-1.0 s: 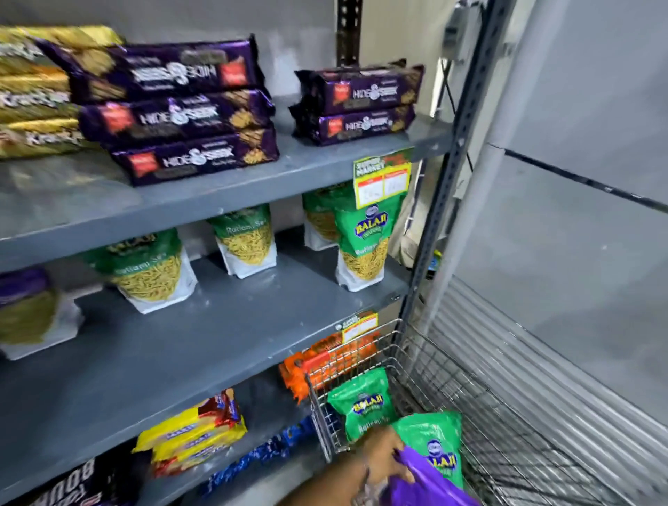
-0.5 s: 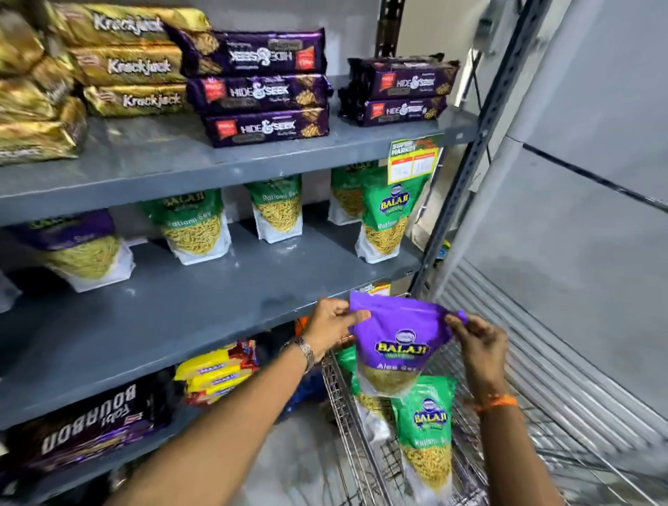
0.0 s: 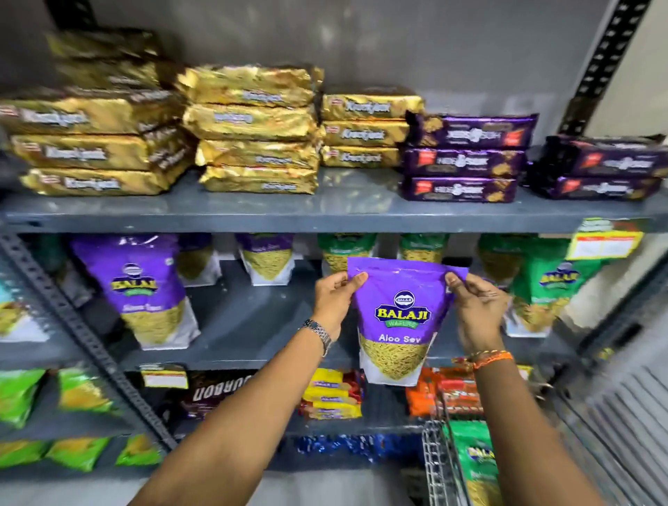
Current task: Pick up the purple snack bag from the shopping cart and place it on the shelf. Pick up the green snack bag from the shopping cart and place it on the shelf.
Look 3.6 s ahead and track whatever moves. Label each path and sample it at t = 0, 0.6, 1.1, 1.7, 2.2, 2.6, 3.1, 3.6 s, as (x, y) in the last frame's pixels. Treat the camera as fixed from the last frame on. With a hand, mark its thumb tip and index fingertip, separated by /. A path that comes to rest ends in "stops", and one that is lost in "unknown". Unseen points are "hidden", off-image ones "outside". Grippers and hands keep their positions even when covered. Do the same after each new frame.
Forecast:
purple Balaji Aloo Sev bag: (400, 321) (255, 283) (248, 283) stops
green Balaji Ratlami Sev bag: outside outside outside outside outside outside outside (500, 356)
left hand: (367, 278)/(368, 278) (220, 252)/(217, 245) (209, 261)/(203, 263) (373, 343)/(371, 338) (530, 478)/(526, 475) outside (560, 465)/(540, 464) (491, 303)/(494, 303)
right hand: (444, 281)/(442, 273) (285, 250)/(293, 239) (288, 252)/(297, 249) (478, 352)/(481, 343) outside outside outside (511, 393)/(516, 375)

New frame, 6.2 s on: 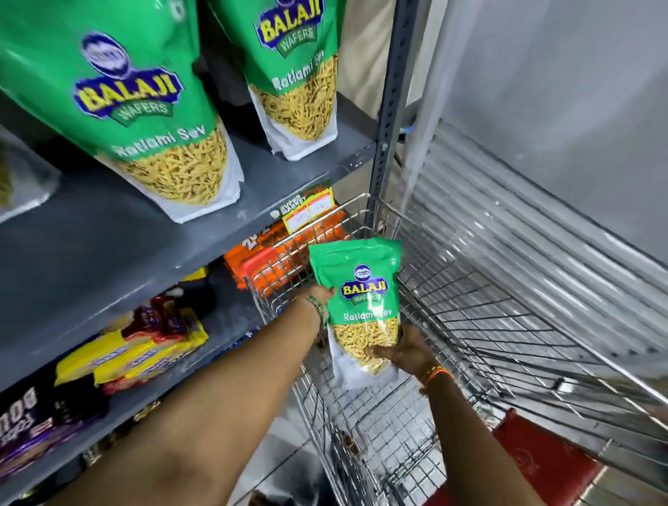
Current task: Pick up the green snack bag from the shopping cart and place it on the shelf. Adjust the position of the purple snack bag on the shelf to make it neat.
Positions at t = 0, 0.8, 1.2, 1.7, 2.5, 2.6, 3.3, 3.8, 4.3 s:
green Balaji Ratlami Sev bag: (136, 110) (136, 110) (136, 110) (136, 110) (120, 107) (125, 107) (112, 103) stops
green Balaji Ratlami Sev bag: (361, 308) outside outside outside outside outside outside stops
left hand: (328, 284)/(322, 286) outside outside outside outside outside outside outside outside
right hand: (369, 359)/(376, 334) (92, 292)/(111, 225) outside/(11, 208) (95, 223)/(139, 178) (145, 201)/(171, 140) (155, 199)/(174, 139) (29, 249)/(26, 215) outside outside

